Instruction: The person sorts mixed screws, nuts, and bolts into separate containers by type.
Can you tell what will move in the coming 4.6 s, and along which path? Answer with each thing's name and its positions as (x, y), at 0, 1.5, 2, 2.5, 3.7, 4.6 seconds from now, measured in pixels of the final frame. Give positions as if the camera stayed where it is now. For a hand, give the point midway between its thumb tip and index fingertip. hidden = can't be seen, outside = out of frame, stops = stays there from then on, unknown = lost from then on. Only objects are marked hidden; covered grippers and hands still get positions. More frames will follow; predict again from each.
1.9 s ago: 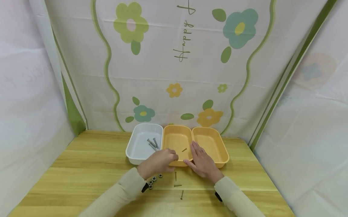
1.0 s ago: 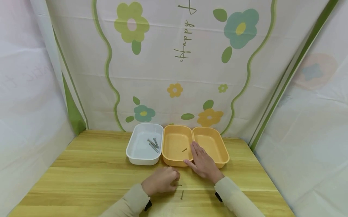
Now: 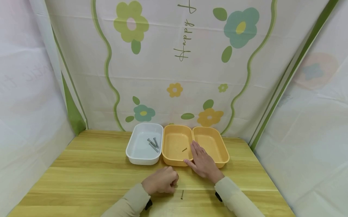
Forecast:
small dark screw: (176, 186) (175, 149) (172, 149) hidden (168, 151) (168, 151)
left hand: (171, 189) (172, 152) (172, 148) (173, 146) (179, 176) (182, 199)

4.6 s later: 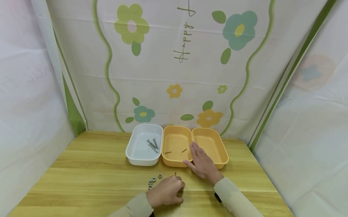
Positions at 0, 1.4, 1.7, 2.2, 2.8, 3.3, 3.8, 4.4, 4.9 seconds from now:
small dark screw: (182, 195) (172, 161) (177, 155) (175, 147) (174, 141) (184, 145) stops
left hand: (181, 200) (171, 164) (173, 158) (171, 151) (169, 145) (172, 139) (175, 143) (176, 161) (177, 175)

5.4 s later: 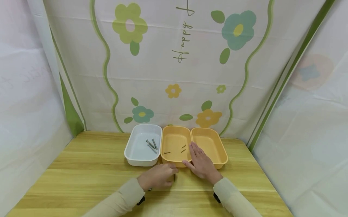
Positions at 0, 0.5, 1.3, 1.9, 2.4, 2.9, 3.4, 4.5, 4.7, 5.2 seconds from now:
small dark screw: (175, 177) (174, 179) (173, 176) (168, 165) (171, 156) (171, 149) hidden (183, 149) stops
left hand: (174, 180) (172, 182) (167, 179) (166, 167) (166, 159) (167, 152) (168, 145) (174, 151) (174, 156) (169, 167)

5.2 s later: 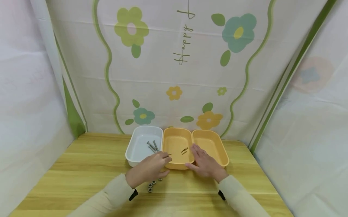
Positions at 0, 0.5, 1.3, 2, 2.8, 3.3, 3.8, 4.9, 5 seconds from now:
silver hex nut: (153, 183) (153, 182) (153, 182) (156, 183) (177, 172) (190, 160) (198, 153) (202, 161) (202, 161)
left hand: (169, 168) (158, 179) (151, 187) (154, 186) (177, 175) (192, 163) (199, 156) (196, 146) (193, 144)
right hand: (190, 156) (209, 154) (222, 159) unknown

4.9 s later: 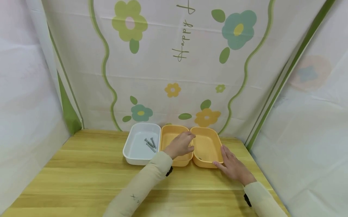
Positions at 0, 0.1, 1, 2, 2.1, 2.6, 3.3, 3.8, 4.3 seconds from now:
silver hex nut: (158, 175) (158, 175) (158, 175) (158, 175) (158, 175) (158, 174) (165, 175) (176, 165) (187, 155)
left hand: (195, 143) (191, 142) (161, 151) (159, 178) (159, 179) (159, 179) (164, 179) (176, 169) (188, 158)

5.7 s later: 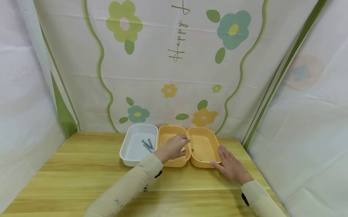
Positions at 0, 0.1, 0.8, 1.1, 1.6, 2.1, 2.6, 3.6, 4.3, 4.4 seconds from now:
silver hex nut: (146, 186) (146, 186) (146, 186) (146, 186) (145, 183) (147, 181) (154, 173) (185, 156) hidden hidden
left hand: (188, 148) (185, 151) (159, 181) (147, 185) (145, 187) (145, 186) (152, 177) (184, 159) (199, 148) (199, 147)

